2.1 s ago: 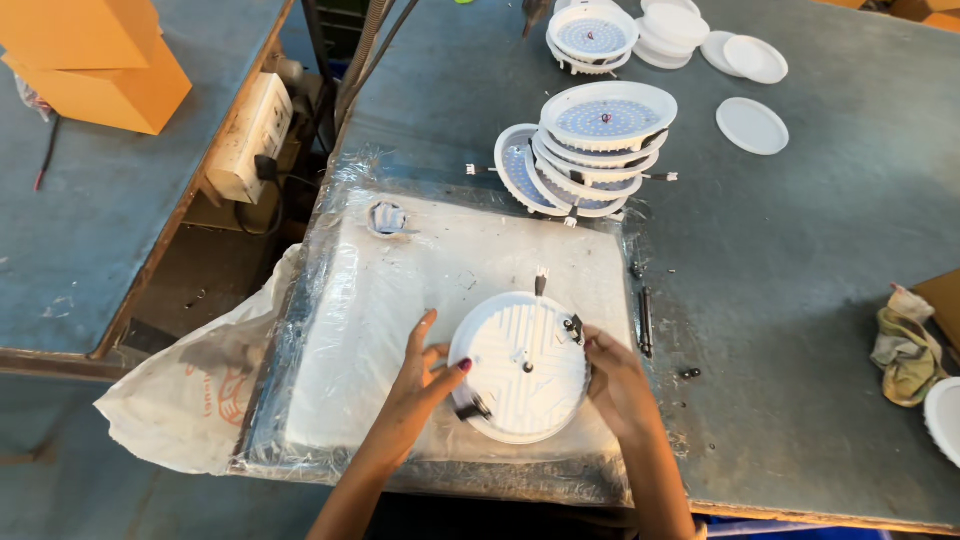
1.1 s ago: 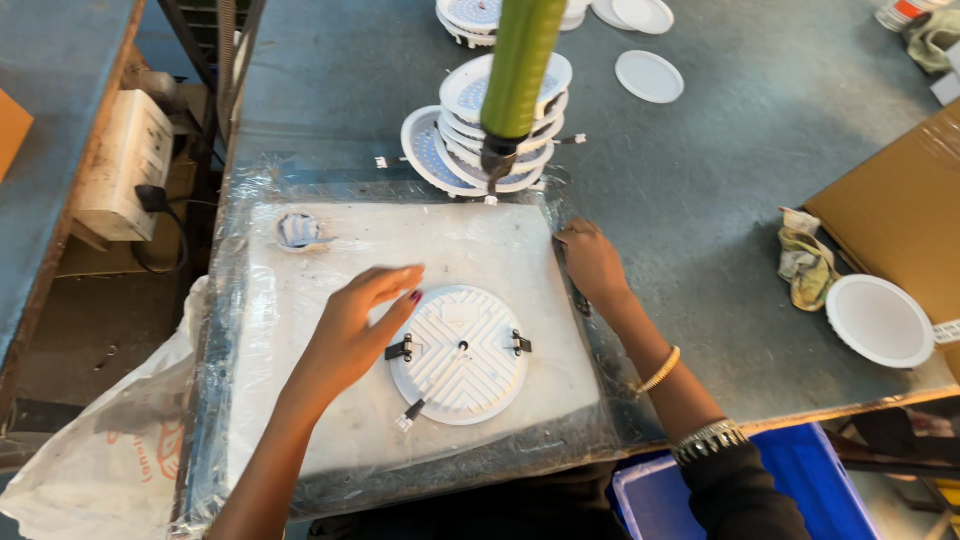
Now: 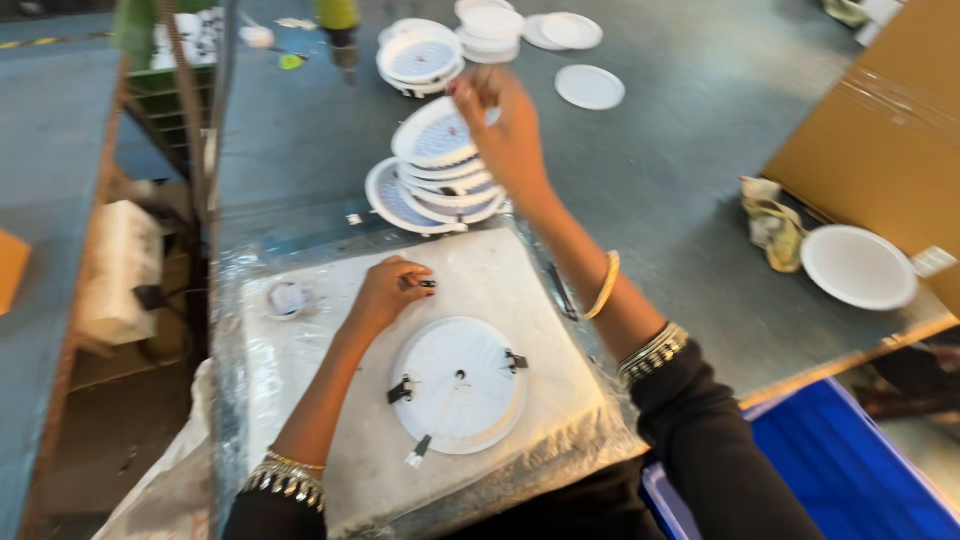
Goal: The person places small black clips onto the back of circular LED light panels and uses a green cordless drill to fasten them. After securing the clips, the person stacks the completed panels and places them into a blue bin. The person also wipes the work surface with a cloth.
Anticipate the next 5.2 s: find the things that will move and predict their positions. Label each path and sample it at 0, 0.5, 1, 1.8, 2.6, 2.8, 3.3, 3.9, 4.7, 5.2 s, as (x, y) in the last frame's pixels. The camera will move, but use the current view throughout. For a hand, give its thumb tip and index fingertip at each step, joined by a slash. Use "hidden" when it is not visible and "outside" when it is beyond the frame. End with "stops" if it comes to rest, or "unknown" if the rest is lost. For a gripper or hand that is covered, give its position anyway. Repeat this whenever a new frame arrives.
green electric screwdriver: (339, 21) (373, 41) (472, 149) (453, 186) (453, 188) (452, 175) (467, 165) (459, 184) (467, 191) (467, 116)
left hand: (432, 294)/(429, 275) (429, 286)/(430, 276) (436, 288)/(434, 278) (436, 290)/(435, 281) (434, 288)/(432, 281) (434, 285)/(430, 280) (432, 285)/(443, 278) (441, 285)/(440, 279) (442, 285)/(440, 279) (442, 268)/(438, 262)
right hand: (457, 87)/(462, 88) outside (483, 143)/(445, 117) (462, 185)/(437, 174) (461, 186)/(436, 178) (460, 176)/(438, 163) (476, 159)/(451, 150) (469, 181)/(444, 173) (477, 190)/(454, 178) (494, 97)/(459, 103)

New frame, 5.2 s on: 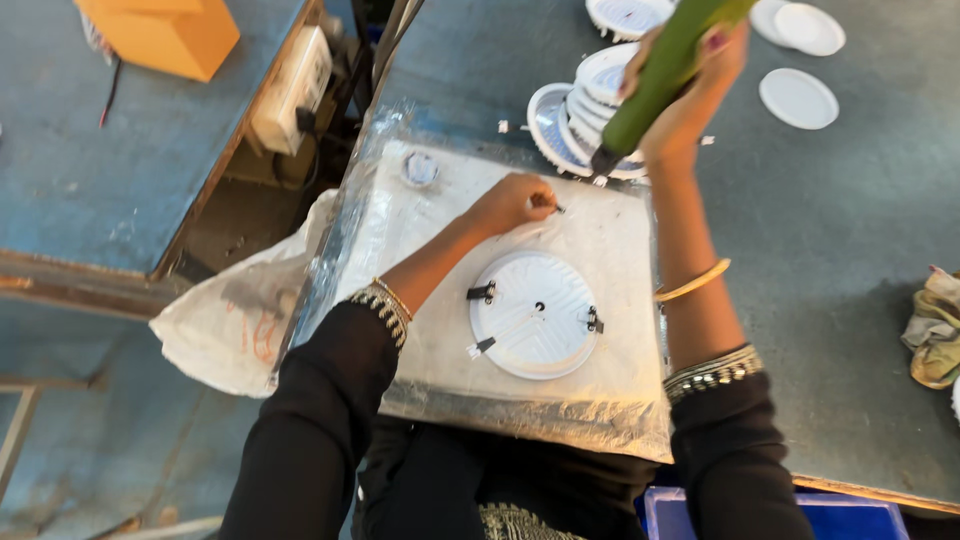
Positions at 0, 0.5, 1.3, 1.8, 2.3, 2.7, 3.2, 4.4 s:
green electric screwdriver: (670, 63) (692, 98) (692, 98) (692, 98) (692, 98) (692, 98) hidden (755, 195)
small black clip: (558, 208) (572, 207) (616, 324) (570, 319) (537, 325) (543, 323) (548, 325) (554, 324)
left hand: (557, 210)/(555, 203) (565, 214)/(563, 209) (500, 315)/(529, 304) (545, 377)/(544, 353) (537, 373)/(542, 356) (535, 338)/(533, 332) (543, 336)/(539, 329) (549, 333)/(545, 329)
right hand: (724, 45)/(677, 41) (728, 86)/(758, 67) (620, 328)/(624, 315) (583, 332)/(579, 315) (558, 340)/(546, 324) (560, 340)/(548, 328) (567, 349)/(551, 330) (826, 173)/(734, 184)

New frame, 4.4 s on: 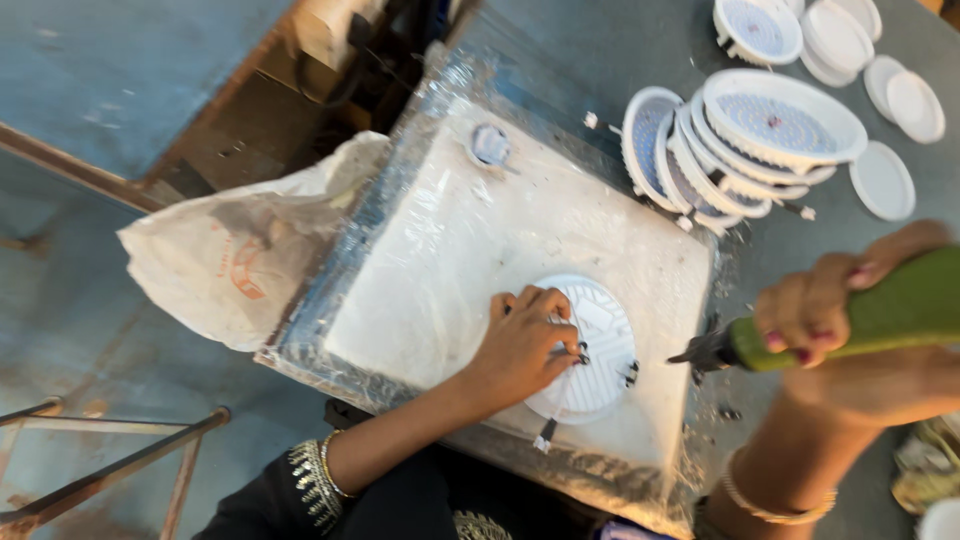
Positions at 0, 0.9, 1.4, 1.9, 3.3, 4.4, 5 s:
green electric screwdriver: (870, 312) (790, 386) (796, 359) (799, 348) (798, 386) (787, 347) (789, 372)
left hand: (572, 364)/(569, 359) (573, 370)/(570, 361) (572, 365)/(571, 357) (570, 365)/(568, 354) (548, 324)/(554, 290) stops
right hand: outside/(864, 301) (806, 449)/(704, 347) (806, 423)/(699, 332) (819, 413)/(701, 337) (689, 343)/(724, 338) (687, 328)/(720, 317) (689, 339)/(723, 336)

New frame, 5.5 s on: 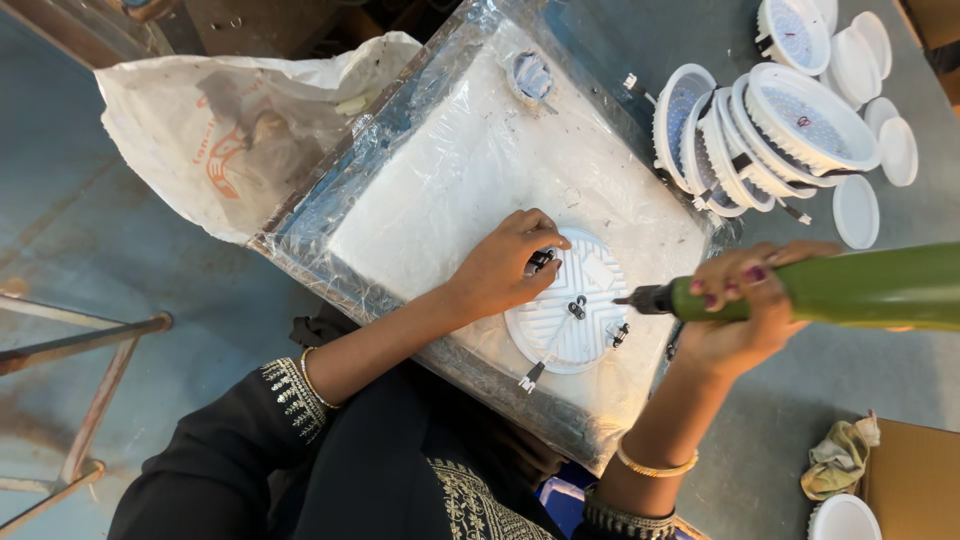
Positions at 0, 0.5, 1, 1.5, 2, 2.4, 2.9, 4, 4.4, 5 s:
round white LED panel with spring clips: (567, 300) (576, 306) (577, 303) (577, 306) (594, 318) (719, 357) (743, 280) (701, 219) (696, 205) (680, 178)
green electric screwdriver: (833, 291) (900, 280) (786, 311) (782, 306) outside outside stops
left hand: (555, 270)/(564, 249) (540, 277)/(530, 241) (539, 275)/(525, 246) (538, 272)/(526, 244) (554, 275)/(547, 234) (651, 335)/(681, 297) (646, 277)/(697, 288) (432, 216)/(434, 218) (421, 220)/(427, 223) (366, 207)/(377, 200)
right hand: (756, 267)/(782, 263) (838, 258)/(849, 264) (683, 292)/(711, 286) (681, 287)/(708, 281) (904, 262)/(875, 242) (686, 347)/(715, 292) (668, 306)/(694, 292) (621, 248)/(640, 213) (613, 217)/(633, 188) (580, 190)/(635, 153)

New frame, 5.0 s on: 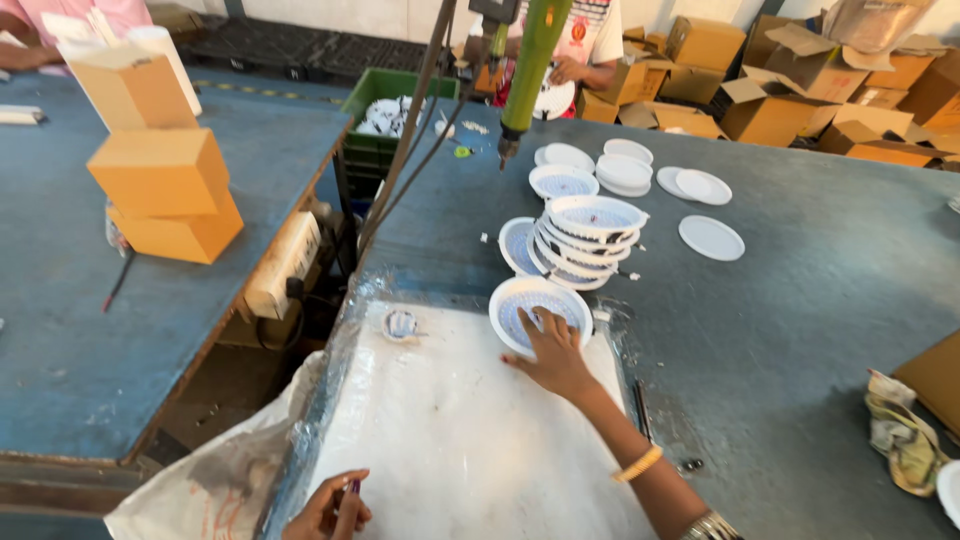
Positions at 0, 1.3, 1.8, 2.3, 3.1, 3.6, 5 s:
round white LED panel with spring clips: (540, 315) (521, 296) (504, 243) (509, 251) stops
crumpled yellowish cloth: (903, 435) (903, 435) (903, 435) (903, 435) (594, 436) (520, 456) (508, 381)
stack of white LED panels: (581, 240) (584, 230) (578, 199) (577, 220) (577, 220) (577, 220) hidden
right hand: (504, 360)/(522, 311) (555, 280)/(552, 264) (535, 243)/(540, 223) (596, 295)/(597, 267) (611, 441)/(590, 417) (484, 480)/(462, 469) (469, 394)/(459, 384)

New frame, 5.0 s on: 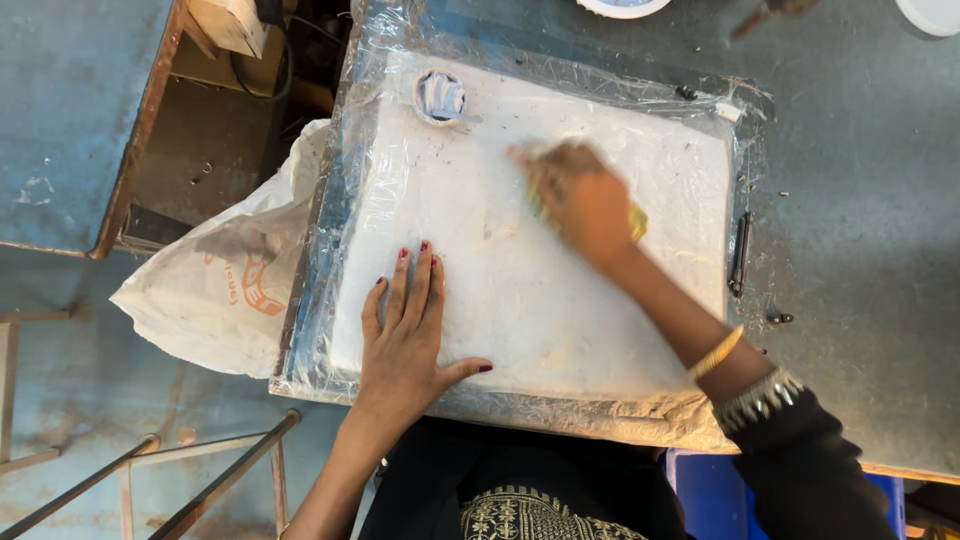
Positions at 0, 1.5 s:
crumpled yellowish cloth: (582, 195) (706, 356)
left hand: (490, 370)/(432, 263) (458, 362)/(420, 257)
right hand: (522, 200)/(511, 185) (658, 323)/(659, 306)

